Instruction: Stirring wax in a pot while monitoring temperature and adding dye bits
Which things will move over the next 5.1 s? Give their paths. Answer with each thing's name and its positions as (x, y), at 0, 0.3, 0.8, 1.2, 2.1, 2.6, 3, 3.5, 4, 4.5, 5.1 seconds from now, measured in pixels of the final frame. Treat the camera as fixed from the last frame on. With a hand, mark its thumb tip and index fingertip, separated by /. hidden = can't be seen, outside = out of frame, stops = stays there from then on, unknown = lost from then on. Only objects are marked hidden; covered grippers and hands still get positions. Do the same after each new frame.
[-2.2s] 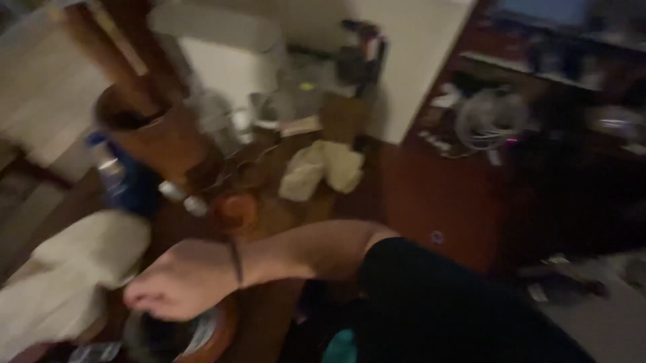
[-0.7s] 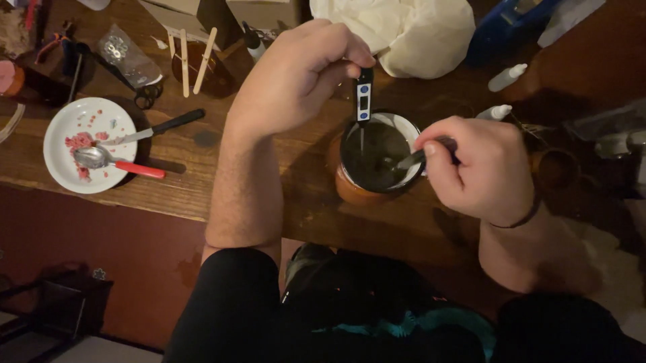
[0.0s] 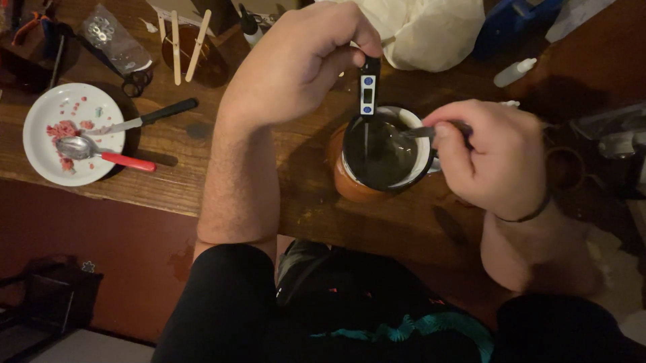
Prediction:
metal stirring spoon: (424, 132) (420, 155) (425, 155) (416, 155) (412, 149) (420, 158) (414, 157) (418, 159) (430, 143) (411, 172) (420, 155)
right hand: (446, 122)/(428, 121) (442, 135)/(425, 139) (445, 136)/(429, 140) (437, 138)/(420, 140) (438, 134)/(420, 136) (441, 142)/(423, 143) (438, 143)/(418, 142) (438, 148)/(421, 148) (455, 132)/(437, 133) (428, 160)/(414, 159) (444, 143)/(426, 144)

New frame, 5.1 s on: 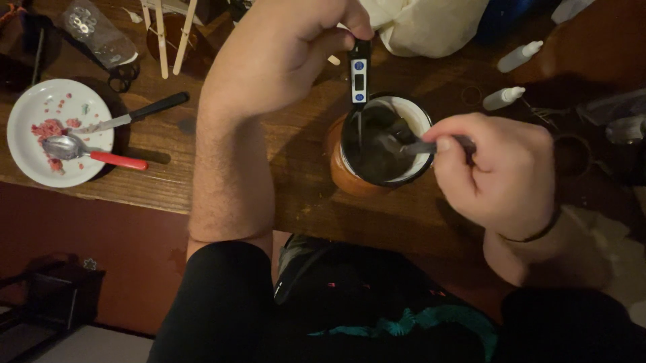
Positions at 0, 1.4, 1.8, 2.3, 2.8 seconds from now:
metal stirring spoon: (422, 147) (430, 134) (416, 161) (425, 144) (431, 133)
right hand: (447, 134)/(429, 135) (455, 124)/(437, 124) (436, 146)/(420, 148) (449, 134)/(431, 134) (457, 123)/(438, 125)

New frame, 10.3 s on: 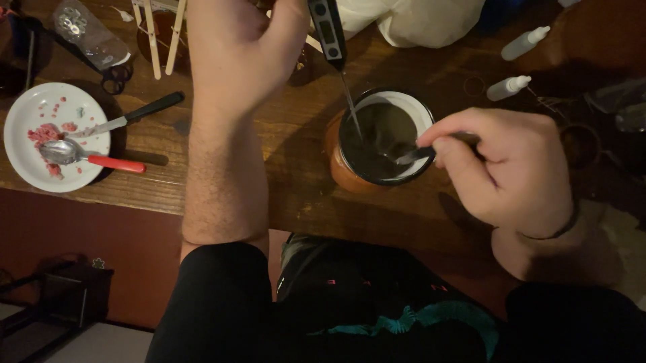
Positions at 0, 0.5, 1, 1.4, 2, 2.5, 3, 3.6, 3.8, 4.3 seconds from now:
digital probe thermometer: hidden hidden (350, 59) (358, 74) (366, 81) (367, 82) (368, 86) (369, 89) (367, 90) (360, 84)
metal stirring spoon: (420, 153) (426, 130) (430, 144) (426, 143) (423, 121) (415, 134) (417, 144) (436, 125) (412, 134) (428, 144)
right hand: (444, 131)/(423, 138) (454, 111)/(434, 116) (456, 125)/(439, 129) (451, 125)/(432, 128) (451, 107)/(434, 106) (445, 117)/(422, 121) (443, 124)/(426, 124) (463, 109)/(444, 113) (441, 116)/(422, 120) (451, 125)/(438, 126)

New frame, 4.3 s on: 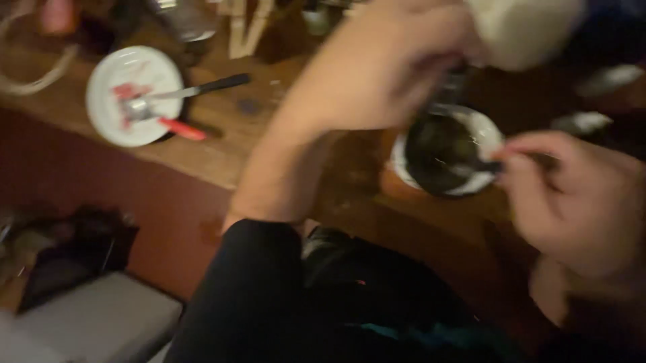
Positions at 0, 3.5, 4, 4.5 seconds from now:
digital probe thermometer: (447, 93) hidden hidden (465, 84)
metal stirring spoon: (487, 166) (511, 147) stops
right hand: (521, 151)/(505, 150) (522, 362)/(585, 360) (463, 361)/(498, 335) outside

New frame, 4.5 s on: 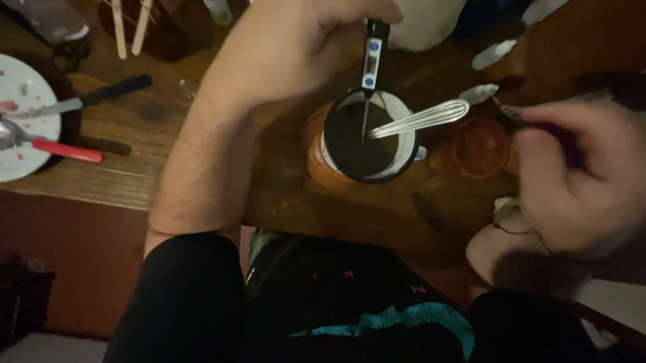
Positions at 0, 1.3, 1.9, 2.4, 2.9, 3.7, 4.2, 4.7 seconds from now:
digital probe thermometer: (371, 65) (354, 85) (344, 90) (345, 86) (349, 92) (358, 79) stops
metal stirring spoon: (422, 119) (413, 131) (377, 163) (377, 155) (376, 153) (388, 115) (397, 127) (377, 148)
left hand: (350, 26)/(390, 14) (368, 51)/(388, 43) (369, 65)/(367, 48) (364, 49)/(360, 51) (371, 55)/(364, 57) (358, 56)/(365, 57) (361, 48)/(364, 54) (357, 47)/(363, 57)
right hand: (528, 128)/(525, 112) (447, 117)/(444, 113) (410, 153)/(404, 149) (413, 143)/(409, 139) (408, 136)/(400, 135) (410, 101)/(402, 97) (425, 111)/(417, 105) (400, 130)/(392, 128)

